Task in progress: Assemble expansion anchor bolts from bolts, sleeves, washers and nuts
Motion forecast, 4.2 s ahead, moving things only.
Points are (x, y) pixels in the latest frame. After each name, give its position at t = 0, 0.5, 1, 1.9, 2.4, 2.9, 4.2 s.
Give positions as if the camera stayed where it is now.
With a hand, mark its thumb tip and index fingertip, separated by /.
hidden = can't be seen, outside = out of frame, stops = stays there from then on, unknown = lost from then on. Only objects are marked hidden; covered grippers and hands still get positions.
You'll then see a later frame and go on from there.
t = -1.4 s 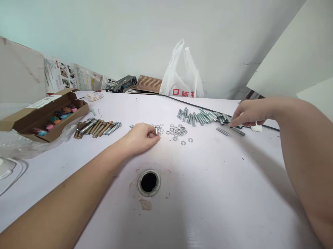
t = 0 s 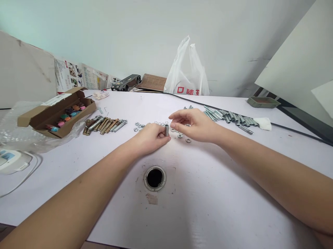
silver bolt: (167, 126) (167, 130) (167, 128) (160, 127) (158, 128) (166, 128) (166, 127)
silver metal sleeve: (167, 131) (167, 133) (168, 132) (160, 129) (158, 130) (167, 129) (167, 128)
flat steel washer: hidden (187, 140) (177, 126) (160, 127) (158, 129) (166, 129) (166, 128)
left hand: (171, 139)/(163, 142) (170, 141)/(164, 141) (172, 139)/(166, 140) (166, 134)/(156, 136) (162, 135)/(155, 137) (170, 136)/(162, 139) (171, 134)/(160, 136)
right hand: (172, 127)/(169, 121) (189, 138)/(191, 137) (178, 133)/(184, 136) (182, 122)/(185, 123) (167, 132)/(168, 134) (170, 122)/(171, 128) (182, 137)/(182, 136)

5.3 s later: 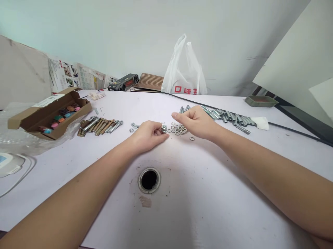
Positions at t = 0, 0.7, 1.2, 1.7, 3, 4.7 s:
silver bolt: (164, 128) (164, 127) (138, 109) (100, 112) hidden hidden
silver metal sleeve: (163, 130) (163, 130) (141, 112) (99, 113) hidden hidden
silver bolt: hidden hidden hidden hidden (158, 125) (163, 132)
left hand: (170, 136)/(159, 139) (169, 136)/(158, 138) (152, 116)/(147, 123) (109, 116)/(97, 122) (163, 118)/(158, 128) (168, 137)/(157, 141)
right hand: (171, 118)/(190, 129) (174, 112)/(175, 135) (178, 116)/(191, 138) (188, 115)/(201, 124) (167, 131)/(174, 139) (244, 129)/(253, 125)

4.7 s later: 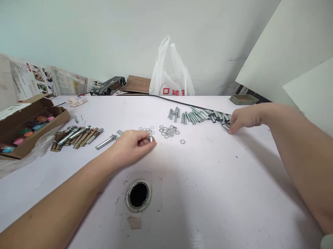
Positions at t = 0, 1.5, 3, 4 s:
silver bolt: (151, 138) (154, 139) (142, 136) (144, 135)
silver metal sleeve: (227, 128) (153, 135) (140, 137) (141, 138)
left hand: (156, 144)/(145, 149) (159, 147)/(154, 151) (148, 142)/(147, 142) (150, 142)/(147, 143)
right hand: (231, 129)/(239, 124) (171, 133)/(187, 135) (153, 134)/(156, 135) (145, 133)/(153, 136)

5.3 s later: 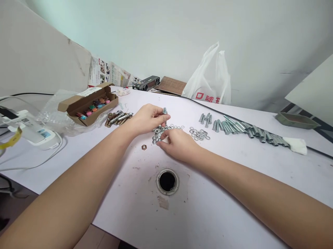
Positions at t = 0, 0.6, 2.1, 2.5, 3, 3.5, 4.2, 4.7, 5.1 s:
silver bolt: (165, 111) (178, 130) (178, 131) (172, 120) (113, 103) hidden hidden hidden hidden
silver metal sleeve: (165, 114) (177, 132) (177, 133) (172, 122) (112, 103) hidden hidden hidden hidden
silver hex nut: (157, 142) (180, 128) (178, 131) (172, 118) (113, 103) hidden hidden hidden hidden
left hand: (171, 118)/(164, 125) (184, 137)/(178, 142) (183, 141)/(178, 141) (177, 125)/(168, 131) (118, 110)/(109, 110) (138, 100)/(132, 106) (193, 132)/(188, 134) (193, 143)/(184, 146) (193, 144)/(184, 146)
right hand: (160, 144)/(162, 145) (183, 130)/(180, 129) (202, 113)/(205, 140) (200, 113)/(198, 136) (215, 122)/(221, 127) (214, 123)/(223, 125) (215, 127)/(225, 130) (247, 125)/(258, 125) unknown

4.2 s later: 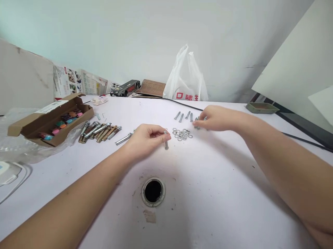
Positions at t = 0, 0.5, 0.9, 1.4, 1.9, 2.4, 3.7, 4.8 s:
silver metal sleeve: hidden hidden hidden (174, 138) (167, 129) (167, 129) (169, 141) (163, 141)
left hand: (172, 136)/(170, 137) (175, 146)/(168, 150) (175, 147)/(168, 150) (174, 148)/(162, 151) (174, 148)/(164, 151) (174, 147)/(162, 152) (172, 148)/(165, 150) (168, 147)/(161, 147)
right hand: (194, 126)/(204, 127) (224, 119)/(232, 118) unknown

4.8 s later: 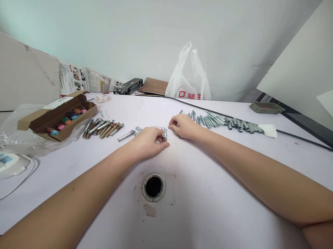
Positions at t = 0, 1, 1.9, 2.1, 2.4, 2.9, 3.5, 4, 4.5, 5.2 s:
silver hex nut: hidden hidden hidden hidden (148, 123) (163, 121) (162, 134) (166, 132) (165, 133) (164, 135)
left hand: (169, 144)/(162, 145) (143, 132)/(149, 125) (144, 127)/(142, 128) (150, 130)/(148, 132) (150, 123)/(147, 124) (168, 124)/(164, 119) (166, 143)/(163, 143) (168, 143)/(162, 145) (168, 143)/(160, 145) (168, 145)/(157, 146)
right hand: (170, 127)/(170, 128) (170, 123)/(174, 130) (170, 124)/(174, 130) (172, 122)/(176, 129) (172, 120)/(176, 128) (164, 122)/(168, 132) (172, 135)/(162, 138) (166, 137)/(165, 131) (172, 120)/(169, 139) (180, 112)/(192, 143)

